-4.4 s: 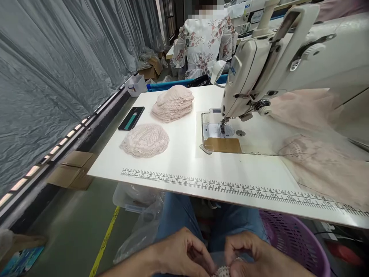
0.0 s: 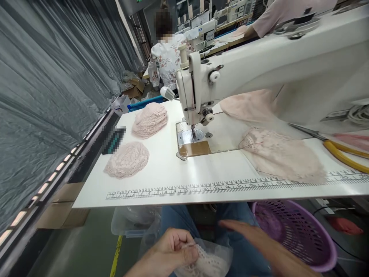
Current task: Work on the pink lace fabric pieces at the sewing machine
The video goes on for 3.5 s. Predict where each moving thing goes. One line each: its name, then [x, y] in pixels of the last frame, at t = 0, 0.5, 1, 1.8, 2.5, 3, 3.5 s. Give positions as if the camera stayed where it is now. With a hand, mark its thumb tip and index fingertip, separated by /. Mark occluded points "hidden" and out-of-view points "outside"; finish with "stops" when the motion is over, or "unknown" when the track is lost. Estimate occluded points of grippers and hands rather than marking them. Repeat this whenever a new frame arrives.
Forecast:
pale pink lace piece with sheer mesh: [208, 261] [207, 266] [203, 265] [200, 271] [201, 268] [202, 266] [204, 268]
left hand: [197, 249]/[193, 258] [201, 275]/[197, 266] outside/[192, 271] outside/[203, 266] outside/[196, 272] outside/[191, 272] outside/[202, 272]
right hand: outside/[218, 230] outside/[231, 273] outside/[228, 272] outside outside outside outside

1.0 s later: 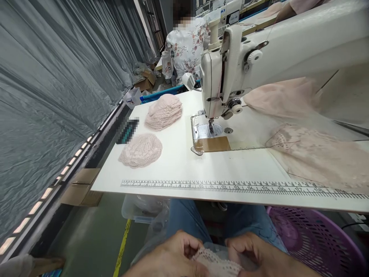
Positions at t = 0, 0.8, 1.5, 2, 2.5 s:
left hand: [212, 275]/[205, 267] outside/[217, 265] outside/[210, 269] outside/[204, 268] outside/[216, 270]
right hand: outside/[244, 275] outside outside outside outside

